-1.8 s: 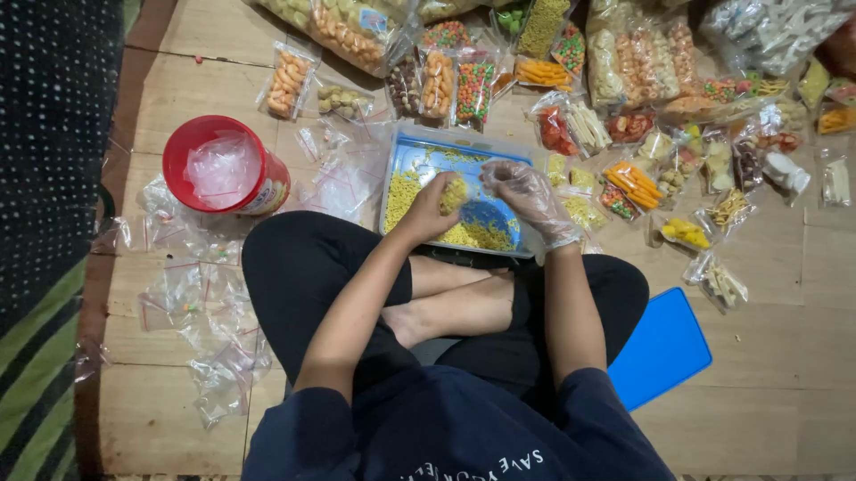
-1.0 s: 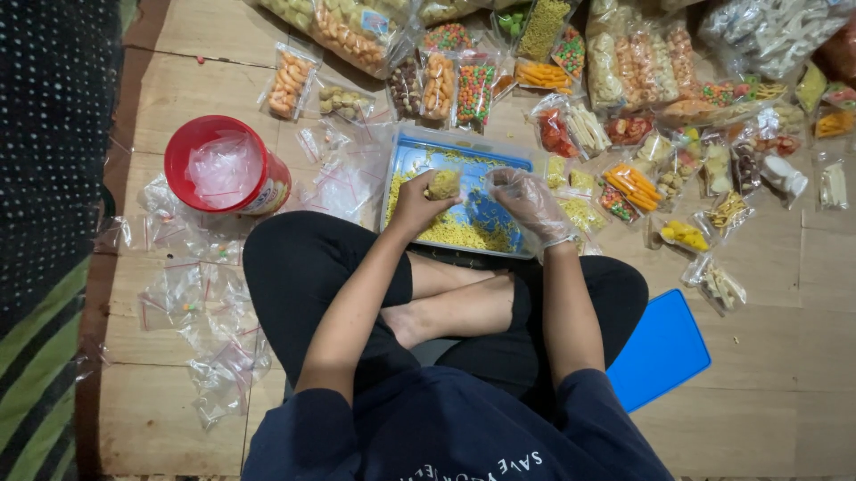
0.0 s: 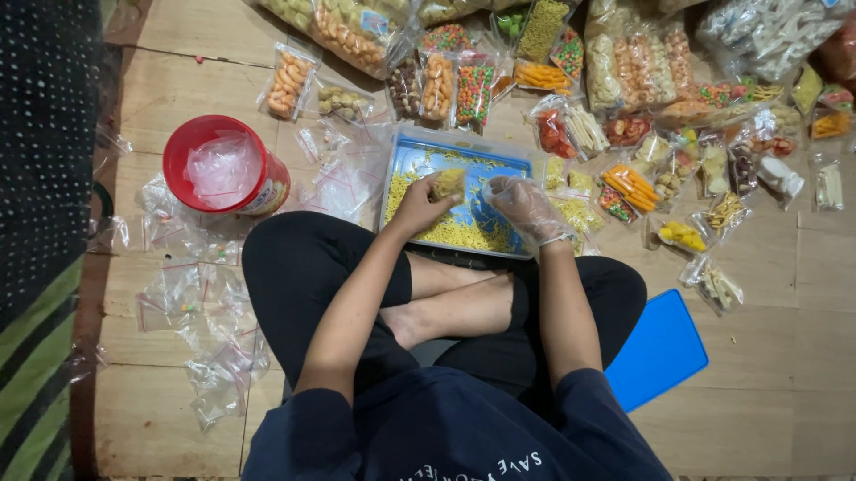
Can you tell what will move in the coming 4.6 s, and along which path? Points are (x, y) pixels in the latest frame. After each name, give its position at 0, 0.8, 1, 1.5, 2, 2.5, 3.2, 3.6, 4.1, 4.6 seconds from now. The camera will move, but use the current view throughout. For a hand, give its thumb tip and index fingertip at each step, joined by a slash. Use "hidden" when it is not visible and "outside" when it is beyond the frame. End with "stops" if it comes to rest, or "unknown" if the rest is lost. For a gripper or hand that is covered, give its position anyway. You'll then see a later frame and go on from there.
small clear zip bag of yellow snack bits: (448, 184) (446, 183) (437, 181) (429, 182) (447, 205) (452, 205) (456, 198) stops
left hand: (462, 199)/(443, 175) (458, 197)/(447, 166) (454, 192)/(438, 160) (449, 191)/(432, 171) (463, 218)/(450, 198) (463, 222)/(453, 200) (464, 212)/(464, 186) (467, 210)/(460, 182) (466, 214)/(461, 195) (466, 209)/(462, 203)
right hand: (489, 198)/(489, 188) (472, 202)/(472, 193) (456, 228)/(457, 227) (449, 237)/(462, 234) (488, 204)/(488, 202) (474, 195)/(472, 195) (497, 192)/(479, 169) (513, 184)/(482, 171) (504, 182)/(475, 189) (500, 196)/(478, 199)

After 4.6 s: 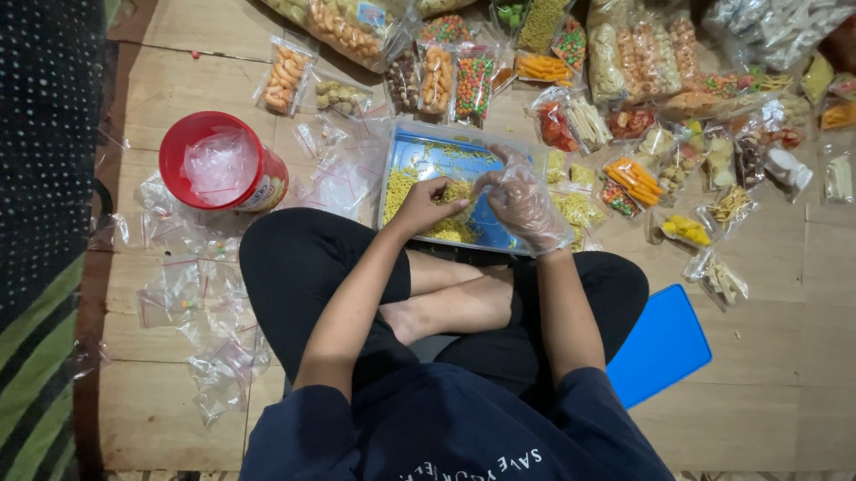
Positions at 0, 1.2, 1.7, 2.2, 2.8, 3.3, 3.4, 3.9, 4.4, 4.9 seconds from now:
small clear zip bag of yellow snack bits: (456, 192) (418, 157) (409, 157) (412, 156) (413, 164) (435, 188) (443, 193) (448, 199) (419, 177) (448, 193)
left hand: (464, 203)/(460, 198) (435, 166)/(418, 149) (426, 164)/(409, 158) (428, 165)/(411, 161) (440, 171)/(413, 144) (452, 195)/(439, 176) (454, 204)/(442, 182) (457, 212)/(449, 188) (442, 181)/(423, 164) (460, 207)/(450, 179)
right hand: (497, 190)/(476, 193) (495, 187)/(498, 185) (416, 183)/(417, 166) (392, 192)/(402, 174) (443, 222)/(448, 222) (467, 205)/(468, 207) (479, 197)/(480, 201) (465, 199)/(460, 176) (467, 227)/(491, 219) (478, 218)/(479, 212)

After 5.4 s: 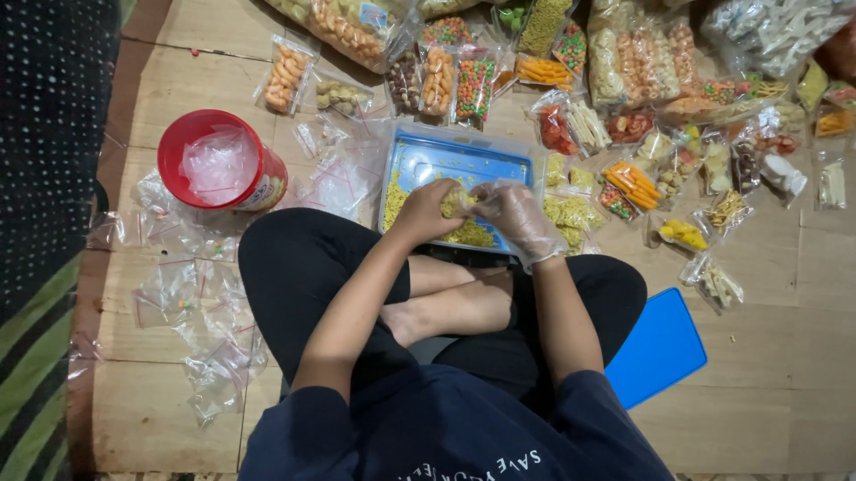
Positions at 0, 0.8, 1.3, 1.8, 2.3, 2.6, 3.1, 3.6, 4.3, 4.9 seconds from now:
left hand: (461, 220)/(460, 186) (465, 207)/(453, 177) (464, 212)/(461, 183) (465, 210)/(460, 191) (466, 212)/(465, 193) (466, 206)/(462, 192) (461, 193)/(461, 188) stops
right hand: (467, 214)/(471, 199) (491, 204)/(491, 188) (490, 207)/(461, 193) (477, 209)/(476, 202) (471, 212)/(460, 198) (470, 210)/(460, 199) (472, 202)/(478, 201) (463, 205)/(465, 199) (464, 190)/(470, 196) (466, 193)/(469, 190)

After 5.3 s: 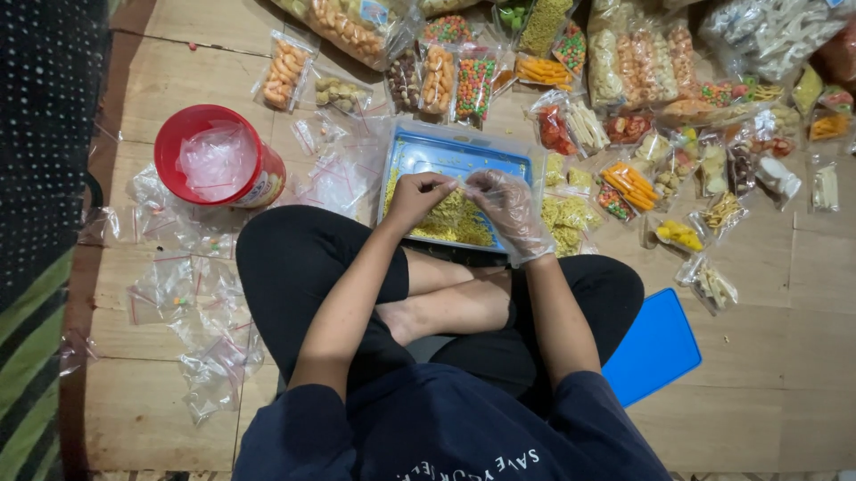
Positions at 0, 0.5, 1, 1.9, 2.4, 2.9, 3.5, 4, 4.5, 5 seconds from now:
small clear zip bag of yellow snack bits: (452, 204) (453, 208) (450, 209) (453, 203) (452, 204) (458, 202) (463, 203) (463, 191) (452, 177) (438, 176)
left hand: (454, 186)/(452, 183) (453, 191)/(453, 184) (452, 191)/(455, 186) (449, 177)/(452, 183) (448, 175)/(454, 179) (466, 201)/(444, 207) (463, 210)/(461, 196) (463, 201)/(458, 177) (453, 189)/(448, 166) (453, 194)/(442, 168)
right hand: (459, 194)/(465, 185) (459, 196)/(465, 193) (457, 199)/(461, 199) (468, 193)/(469, 195) (463, 192)/(472, 190) (479, 200)/(467, 186) (483, 212)/(484, 211) (487, 199)/(491, 186) (484, 185)/(489, 167) (473, 192)/(476, 172)

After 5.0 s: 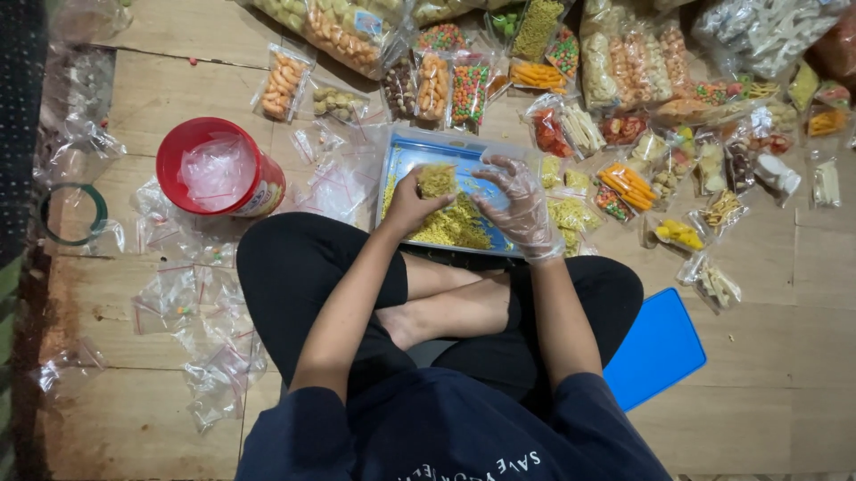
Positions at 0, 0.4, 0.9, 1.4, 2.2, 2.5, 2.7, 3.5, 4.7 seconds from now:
small clear zip bag of yellow snack bits: (436, 180) (431, 185) (439, 203) (443, 201) (452, 203) (454, 200) (454, 200) (449, 203) (451, 212)
left hand: (451, 198)/(439, 172) (450, 196)/(441, 172) (442, 215)/(458, 187) (454, 211)/(455, 191) (456, 195)/(459, 182) (451, 184)/(454, 179) (448, 184)/(451, 180) (446, 187)/(445, 184) (449, 192)/(446, 191)
right hand: (470, 195)/(472, 176) (471, 193)/(470, 177) (446, 217)/(441, 199) (456, 208)/(453, 200) (464, 194)/(466, 193) (466, 191)/(469, 180) (460, 193)/(468, 183) (460, 191)/(463, 192) (464, 191)/(470, 194)

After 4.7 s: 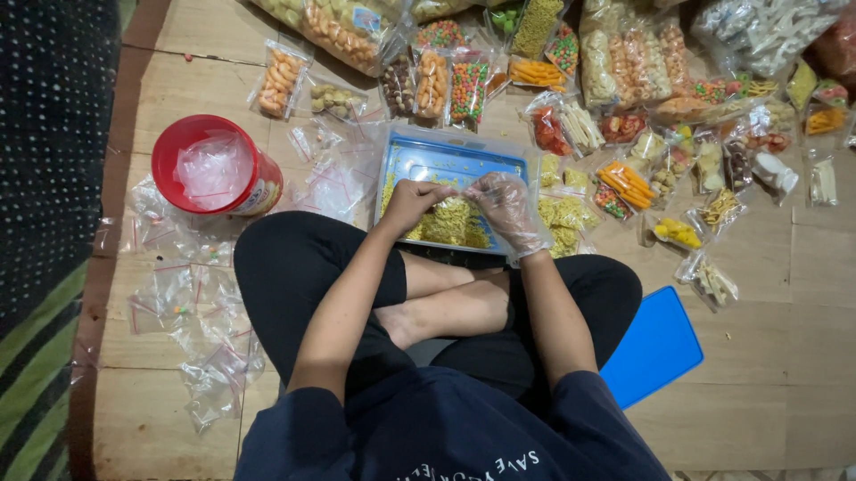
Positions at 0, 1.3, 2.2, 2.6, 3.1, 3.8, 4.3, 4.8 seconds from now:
small clear zip bag of yellow snack bits: (452, 211) (565, 225) stops
small empty clear zip bag: hidden hidden hidden (366, 169) (361, 160) (430, 209) (435, 216) (435, 217)
left hand: (450, 191)/(447, 190) (438, 172)/(444, 173) (357, 203)/(354, 177) (364, 186)/(366, 162) (363, 157)/(369, 150) (431, 196)/(418, 183) (432, 208)/(427, 190) (434, 214)/(432, 199)
right hand: (465, 190)/(470, 193) (569, 210)/(569, 210) (579, 174)/(590, 172) (579, 169)/(586, 170) (578, 164)/(582, 163) (430, 215)/(443, 204) (429, 213)/(440, 217) (436, 220)/(440, 217)

